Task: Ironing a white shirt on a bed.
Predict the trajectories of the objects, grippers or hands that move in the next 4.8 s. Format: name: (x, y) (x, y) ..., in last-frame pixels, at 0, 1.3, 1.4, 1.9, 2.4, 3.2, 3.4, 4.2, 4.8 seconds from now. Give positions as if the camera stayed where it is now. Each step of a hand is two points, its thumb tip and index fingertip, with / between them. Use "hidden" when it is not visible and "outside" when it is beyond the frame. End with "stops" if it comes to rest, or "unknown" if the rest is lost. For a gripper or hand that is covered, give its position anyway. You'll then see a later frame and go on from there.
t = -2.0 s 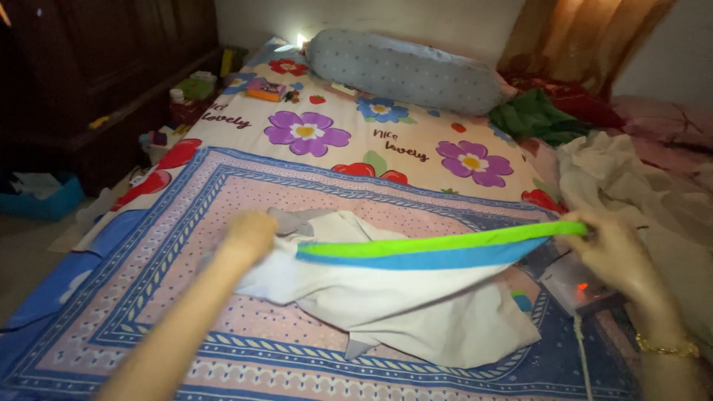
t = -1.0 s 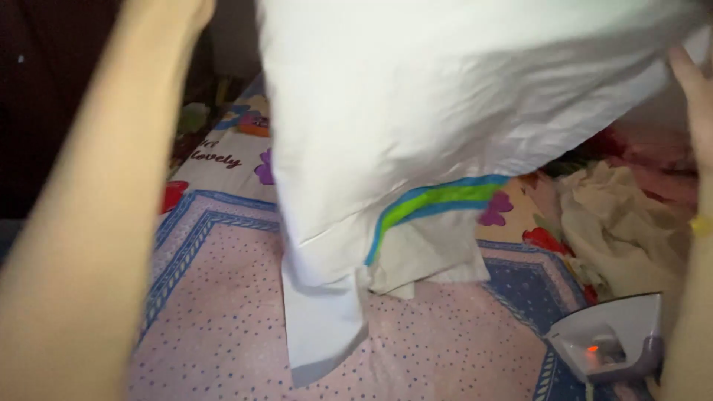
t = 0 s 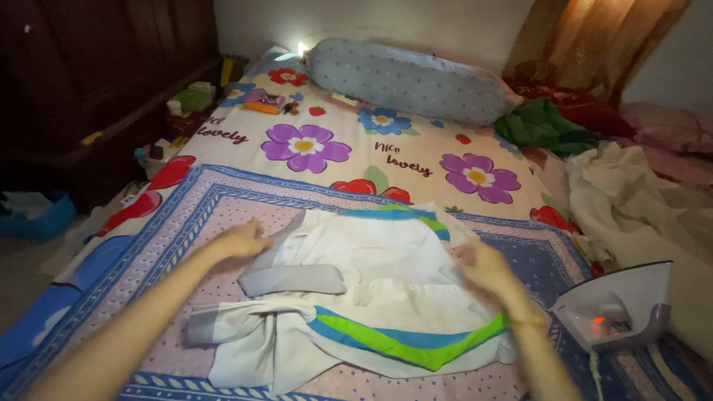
white shirt with green and blue stripes: (362, 292) (372, 304) (372, 296) (366, 290) (365, 292) (352, 288) (349, 283) (357, 287) (362, 285)
left hand: (272, 247)/(262, 237) (301, 233)/(301, 223) (292, 202)/(291, 189) (267, 227)/(259, 229) (233, 217)/(213, 205) (199, 199)/(197, 212) (213, 214)/(201, 196) (242, 219)/(236, 198) (291, 238)/(277, 221)
right hand: (458, 268)/(461, 250) (449, 264)/(444, 260) (456, 251)/(450, 256) (454, 269)/(474, 261) (511, 257)/(524, 256) (486, 236)/(490, 227) (459, 258)/(473, 256) (473, 265)/(493, 260) (459, 275)/(461, 266)

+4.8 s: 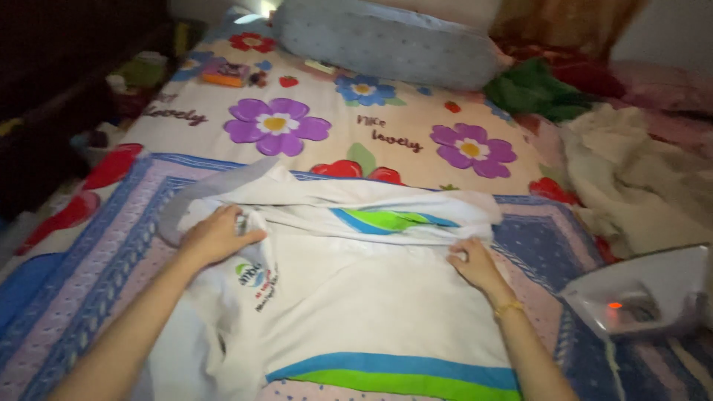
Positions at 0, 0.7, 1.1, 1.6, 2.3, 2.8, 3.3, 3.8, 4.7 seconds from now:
white shirt with green and blue stripes: (345, 278) (340, 287) (327, 288) (337, 287) (338, 324) (333, 291) (331, 276) (339, 276) (339, 293)
left hand: (257, 233)/(239, 214) (164, 282)/(137, 288) (149, 307)/(129, 307) (248, 384)/(238, 379) outside/(254, 400) (207, 224)/(178, 206) (192, 223)/(179, 206) (252, 248)/(244, 231) (316, 399)/(308, 384)
right hand: (452, 257)/(454, 247) (503, 322)/(518, 319) (520, 364)/(526, 351) (536, 375)/(535, 380) (538, 377)/(556, 377) (477, 241)/(478, 244) (478, 229)/(483, 227) (468, 244)/(465, 230) (434, 387)/(439, 371)

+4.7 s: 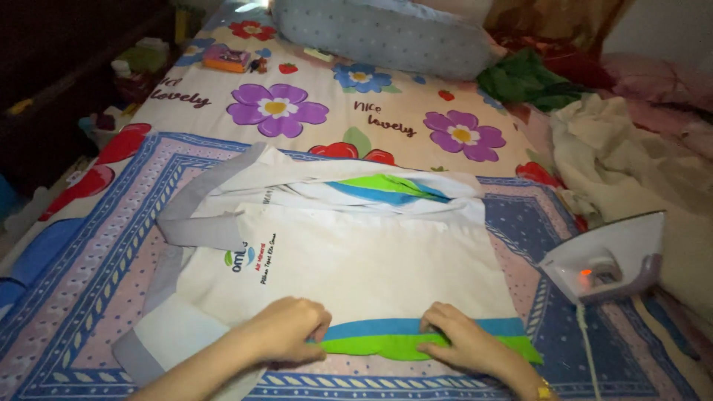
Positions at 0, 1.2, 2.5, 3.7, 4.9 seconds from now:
white shirt with green and blue stripes: (340, 258) (338, 281) (340, 282) (338, 260) (342, 268)
left hand: (319, 346)/(311, 334) (276, 374)/(294, 360) (158, 274)/(148, 288) (242, 214)/(231, 194) (304, 354)/(313, 349)
right hand: (424, 343)/(429, 329) (525, 369)/(543, 379) (513, 345)/(528, 348) (461, 233)/(465, 219) (482, 376)/(471, 365)

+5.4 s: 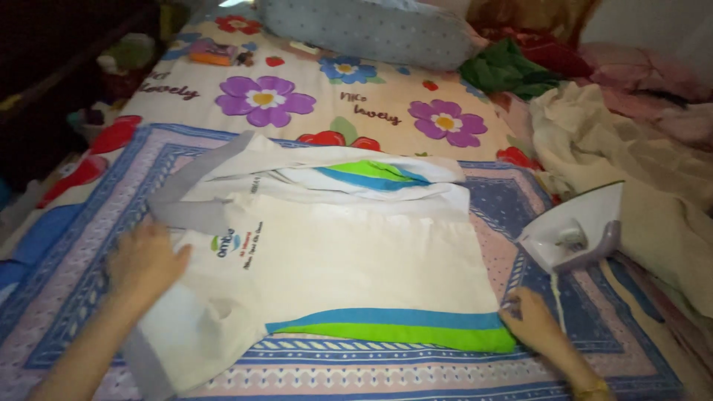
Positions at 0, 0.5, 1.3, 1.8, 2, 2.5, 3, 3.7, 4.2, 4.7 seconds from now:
white and purple iron: (577, 229) (577, 229) (584, 225) (441, 291) (442, 309) (429, 319) (378, 300) (411, 323) (390, 333) (355, 321)
left hand: (198, 255)/(170, 247) (170, 245)/(154, 248) (312, 279)/(308, 249) (316, 324)/(296, 257) (299, 330)/(280, 262) (230, 284)/(227, 262) (187, 263)/(154, 241) (269, 330)/(281, 323) (257, 338)/(259, 328) (245, 340)/(249, 335)
right hand: (497, 314)/(507, 302) (496, 320)/(518, 328) (588, 234)/(597, 231) (456, 272)/(454, 257) (447, 294)/(449, 283) (444, 299)/(440, 285) (395, 279)/(396, 271) (426, 306)/(425, 292) (405, 311)/(403, 298) (372, 301)/(373, 290)

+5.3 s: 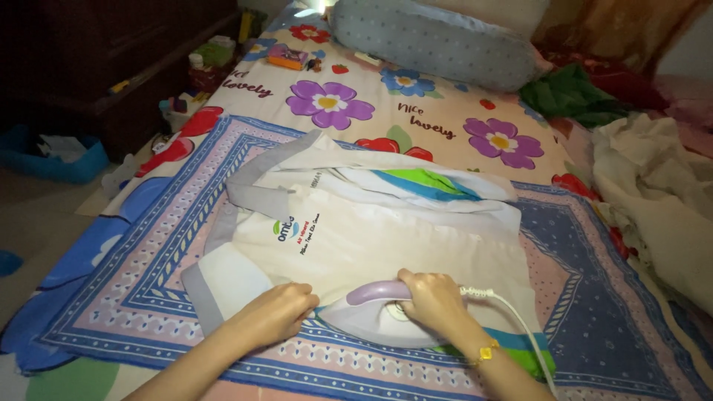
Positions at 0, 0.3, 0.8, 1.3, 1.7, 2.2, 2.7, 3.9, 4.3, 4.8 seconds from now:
white shirt with green and blue stripes: (368, 243) (367, 243) (369, 239) (362, 235) (356, 236) (359, 230) (348, 226) stops
white and purple iron: (382, 314) (379, 314) (366, 283) (357, 285) (303, 259) (287, 237) (275, 215) (322, 253) (288, 251) (320, 258)
left hand: (302, 314)/(306, 312) (267, 254)/(260, 251) (213, 250)/(200, 248) (221, 233)/(209, 222) (227, 259)/(207, 232) (213, 270)/(202, 250) (211, 270)/(199, 253) (234, 235)/(220, 236) (202, 273)/(200, 268) (228, 245)/(215, 240)
right hand: (402, 296)/(401, 285) (394, 295)/(394, 283) (389, 272)/(393, 262) (369, 268)/(372, 257) (324, 239)/(329, 235) (305, 216)/(306, 211) (294, 197)/(295, 193) (341, 234)/(339, 224) (301, 231)/(304, 224) (333, 243)/(331, 235)

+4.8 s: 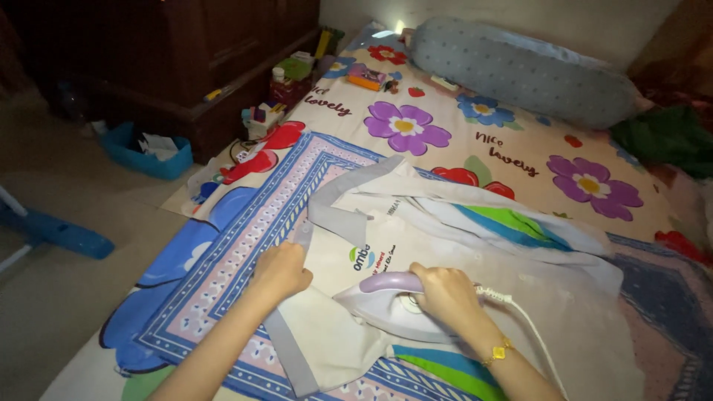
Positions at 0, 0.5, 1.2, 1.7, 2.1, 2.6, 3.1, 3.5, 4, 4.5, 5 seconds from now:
white and purple iron: (399, 304) (360, 255) (363, 269) (359, 268) (356, 257) (420, 268) (443, 307) (406, 297) (395, 249) (406, 257) (402, 254)
left hand: (305, 274)/(293, 266) (288, 266)/(287, 262) (284, 226)/(281, 223) (306, 199)/(312, 190) (291, 214)/(287, 205) (291, 243)/(289, 218) (353, 242)/(364, 227) (342, 214)/(355, 202) (343, 212)/(344, 191) (334, 226)/(340, 210) (307, 244)/(313, 230)
right hand: (415, 290)/(412, 280) (381, 235)/(381, 231) (375, 248)/(377, 244) (376, 248)/(382, 243) (374, 238)/(374, 234) (438, 254)/(440, 246) (464, 293)/(464, 279) (428, 284)/(428, 273) (411, 231)/(412, 230) (425, 239)/(426, 235) (415, 236)/(420, 233)

